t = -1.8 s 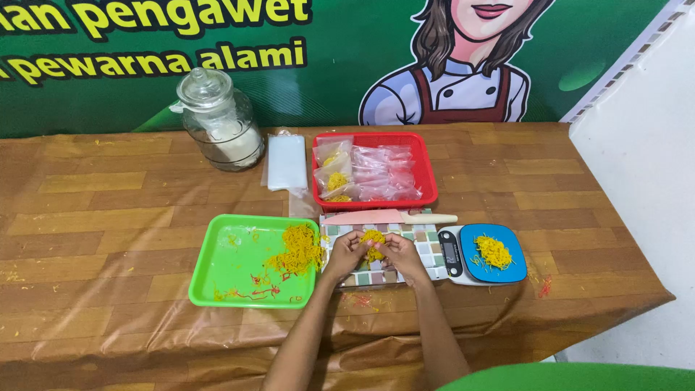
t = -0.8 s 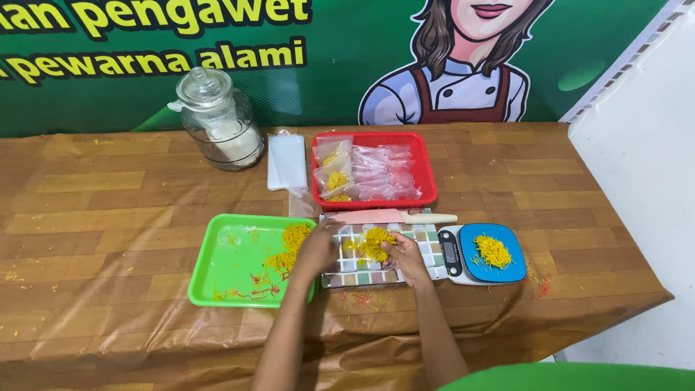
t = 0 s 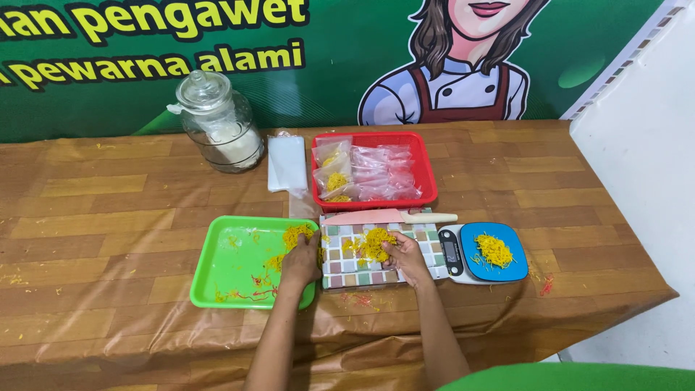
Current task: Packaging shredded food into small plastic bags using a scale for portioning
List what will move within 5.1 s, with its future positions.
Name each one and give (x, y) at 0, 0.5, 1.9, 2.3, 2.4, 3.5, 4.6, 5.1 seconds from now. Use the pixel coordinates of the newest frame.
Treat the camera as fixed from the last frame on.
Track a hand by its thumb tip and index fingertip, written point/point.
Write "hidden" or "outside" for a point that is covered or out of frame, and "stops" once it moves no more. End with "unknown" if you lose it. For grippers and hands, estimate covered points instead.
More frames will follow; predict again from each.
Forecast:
left hand: (312, 270)/(316, 232) (318, 255)/(318, 243) (316, 259)/(302, 257) (336, 233)/(329, 214) (357, 230)/(351, 211) (357, 231)/(355, 226) (371, 247)/(371, 230) (374, 243)/(372, 241)
right hand: (384, 244)/(381, 236) (385, 244)/(382, 236) (386, 244)/(383, 235) (385, 243)/(380, 235) (384, 242)/(379, 236) (399, 234)/(397, 227) (388, 249)/(385, 239) (384, 248)/(380, 248)

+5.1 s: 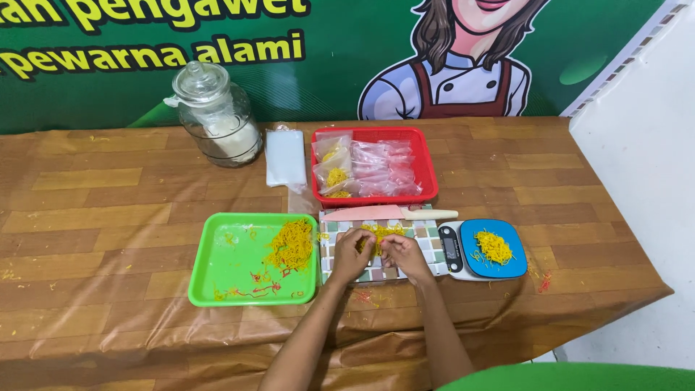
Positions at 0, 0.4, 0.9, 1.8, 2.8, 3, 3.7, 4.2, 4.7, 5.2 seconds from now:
clump of yellow shredded noodles: (378, 237) (377, 237) (376, 241) (381, 238) (386, 231) (382, 230) (355, 239) stops
left hand: (374, 239)/(372, 237) (375, 241)/(375, 235) (363, 232)/(363, 230) (381, 247)/(369, 224) (369, 242)/(365, 233) (363, 239)/(360, 231) (347, 234)/(345, 223) (348, 236)/(349, 226) stops
right hand: (383, 244)/(379, 244) (385, 244)/(382, 240) (389, 243)/(391, 239) (384, 259)/(396, 222) (409, 229)/(411, 222) (413, 224)/(418, 216) (441, 217)/(445, 213) (482, 209)/(485, 204) (531, 208)/(535, 204) (521, 218)/(524, 216)

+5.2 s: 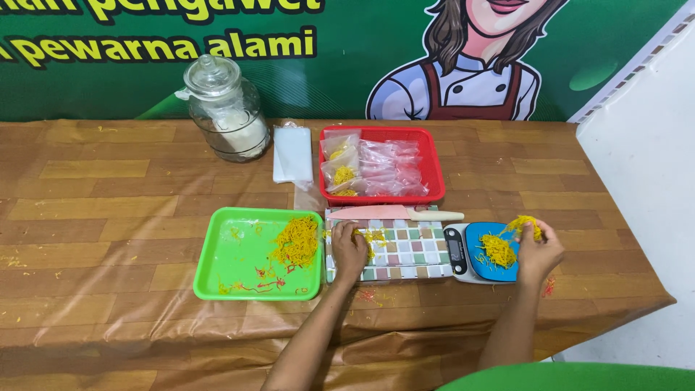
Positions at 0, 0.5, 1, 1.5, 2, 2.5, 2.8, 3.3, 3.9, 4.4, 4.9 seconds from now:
right hand: (528, 223)/(531, 221) (518, 234)/(522, 232) (525, 235)/(529, 232) (521, 239)/(522, 229) (431, 228)/(432, 224) (396, 234)/(396, 229) (395, 235)/(395, 230) (414, 233)/(415, 228) (509, 242)/(514, 244) (519, 233)/(517, 232) (487, 239)/(500, 235)

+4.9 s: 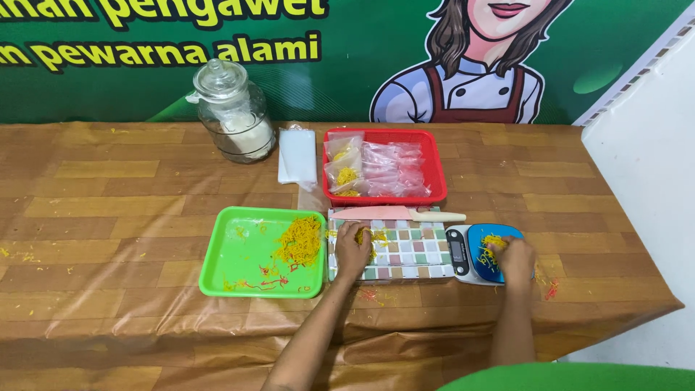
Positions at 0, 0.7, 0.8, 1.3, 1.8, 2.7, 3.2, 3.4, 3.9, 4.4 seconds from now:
left hand: (366, 231)/(365, 227) (366, 231)/(366, 227) (365, 231)/(366, 227) (366, 232)/(366, 227) (372, 238)/(372, 227) (376, 238)/(377, 228) (367, 232)/(367, 221) (368, 228)/(367, 226) (360, 225)/(358, 219) (310, 201)/(295, 191)
right hand: (491, 242)/(504, 238) (548, 227)/(550, 220) (553, 225)/(554, 217) (564, 214)/(565, 206) (454, 215)/(451, 204) (400, 236)/(396, 225) stops

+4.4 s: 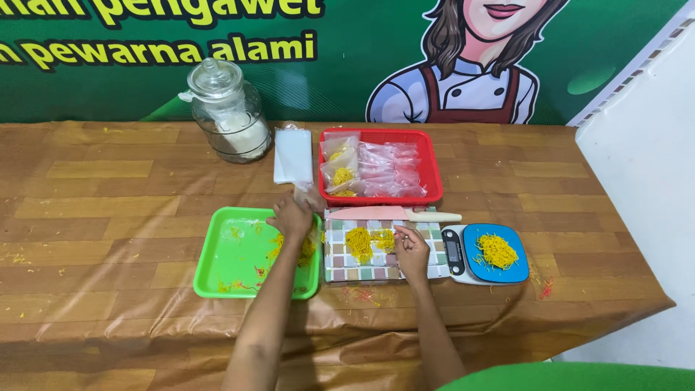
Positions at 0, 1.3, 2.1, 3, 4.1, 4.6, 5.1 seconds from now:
small clear plastic bag: (308, 198) (340, 207) (370, 229) (372, 224) (365, 237) stops
left hand: (305, 203)/(291, 192) (322, 194)/(325, 199) (342, 204)/(341, 201) (350, 215)/(340, 201) (385, 238)/(381, 235) (401, 251)/(389, 237) (386, 250)/(389, 241)
right hand: (396, 238)/(395, 229) (395, 238)/(394, 229) (404, 245)/(398, 241) (394, 244)/(397, 245) (399, 243)/(404, 242) (397, 252)/(394, 228) (392, 248)/(392, 229)

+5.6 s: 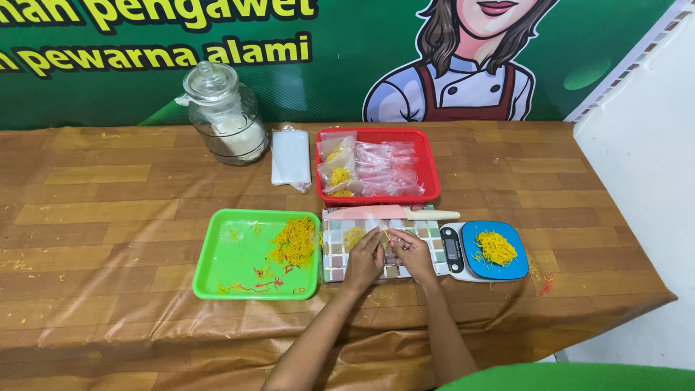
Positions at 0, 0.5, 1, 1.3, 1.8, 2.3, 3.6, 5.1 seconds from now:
small pile of yellow shredded noodles: (495, 248) (495, 248) (495, 248) (493, 244) (487, 240) (488, 242) (417, 249) (407, 248)
left hand: (380, 246)/(381, 232) (378, 246)/(379, 231) (379, 246)/(380, 232) (378, 246)/(380, 233) (379, 247)/(380, 233) (379, 246)/(379, 233) (385, 247)/(386, 230) (395, 254)/(399, 233)
right hand: (390, 244)/(387, 230) (430, 233)/(434, 225) (477, 266)/(520, 238) (480, 252)/(512, 235) (472, 240)/(493, 229) (482, 238)/(494, 236) (419, 233)/(411, 233) (400, 243)/(395, 241)

